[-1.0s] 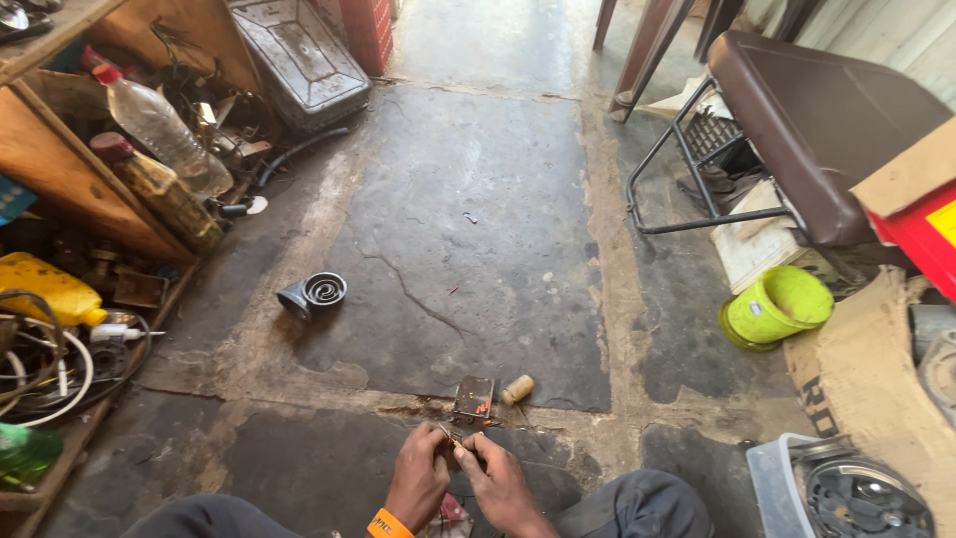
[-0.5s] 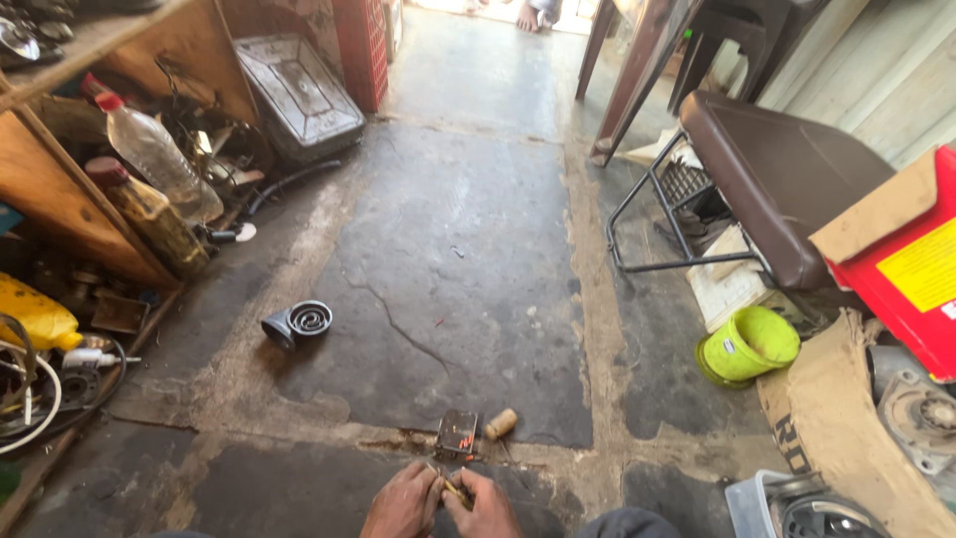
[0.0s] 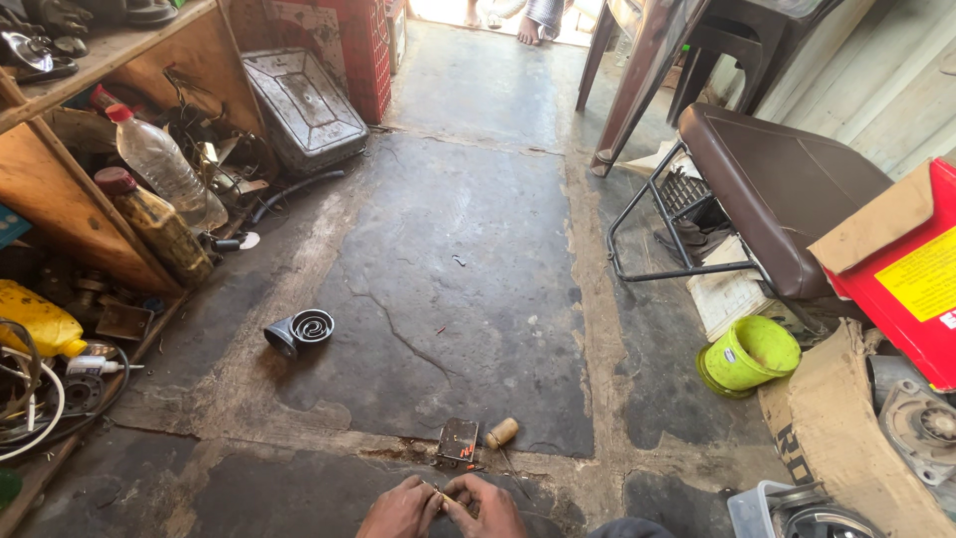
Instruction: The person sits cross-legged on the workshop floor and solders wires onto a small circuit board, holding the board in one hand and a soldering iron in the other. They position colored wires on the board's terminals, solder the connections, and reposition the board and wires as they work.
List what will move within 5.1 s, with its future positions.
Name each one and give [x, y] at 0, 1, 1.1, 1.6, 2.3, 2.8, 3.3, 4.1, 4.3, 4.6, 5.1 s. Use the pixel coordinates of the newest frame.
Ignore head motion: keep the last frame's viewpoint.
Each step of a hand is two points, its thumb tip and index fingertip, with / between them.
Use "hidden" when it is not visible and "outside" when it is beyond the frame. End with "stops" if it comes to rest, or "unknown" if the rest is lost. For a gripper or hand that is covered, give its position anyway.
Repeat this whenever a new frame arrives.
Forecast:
small yellow-handled screwdriver: [448, 501] [454, 493] [451, 492] [452, 497] hidden hidden [471, 476] [475, 476] [474, 476] [476, 485] [488, 488]
left hand: [438, 496]/[429, 502] [461, 477]/[449, 476] [459, 477]/[453, 473] [450, 489]/[447, 480] [453, 484]/[451, 474] [465, 469]/[465, 461] [468, 477]/[463, 478] [465, 486]/[469, 471] [465, 486]/[470, 479] [462, 488]/[466, 487] [449, 484]/[448, 479]
right hand: [447, 504]/[451, 491] [450, 494]/[449, 484] [451, 493]/[447, 485] [451, 503]/[443, 489] [433, 494]/[429, 470] [425, 437]/[453, 432] [446, 469]/[451, 448] [478, 484]/[472, 475] [484, 482]/[480, 471] [485, 481]/[476, 480] [499, 483]/[492, 490]

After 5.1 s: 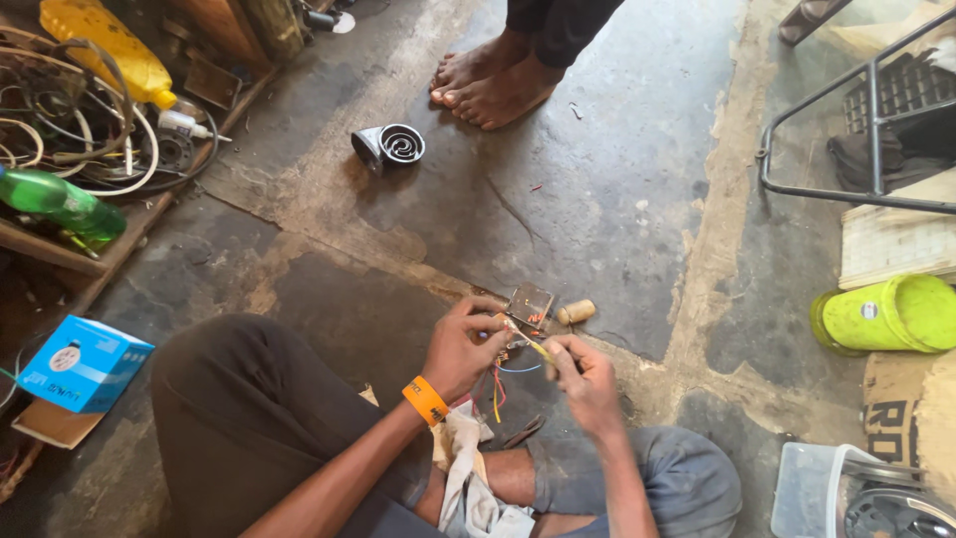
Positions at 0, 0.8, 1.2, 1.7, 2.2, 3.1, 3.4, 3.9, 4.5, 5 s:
small yellow-handled screwdriver: [539, 350] [551, 353] [557, 350] [553, 347] [543, 357] [542, 366] [540, 370] [542, 372] [530, 361] [530, 372]
small electrical component with colored wires: [503, 338] [510, 365] [516, 373] [514, 372] [502, 350] [500, 357] [500, 359] [502, 364] [496, 356] [495, 365]
left hand: [505, 335]/[505, 330] [521, 369]/[512, 366] [522, 361]/[528, 369] [521, 359]/[524, 369] [505, 345]/[500, 342] [501, 350]/[502, 341] [499, 359]/[504, 352] [503, 365]/[504, 355] [496, 356]/[494, 353] [491, 367]/[493, 360]
right hand: [552, 349]/[541, 353] [532, 360]/[523, 354] [540, 359]/[529, 353] [536, 356]/[524, 351] [541, 364]/[538, 343] [538, 374]/[534, 354] [535, 375]/[533, 358] [533, 378]/[532, 365] [526, 363]/[527, 354] [529, 377]/[529, 368]

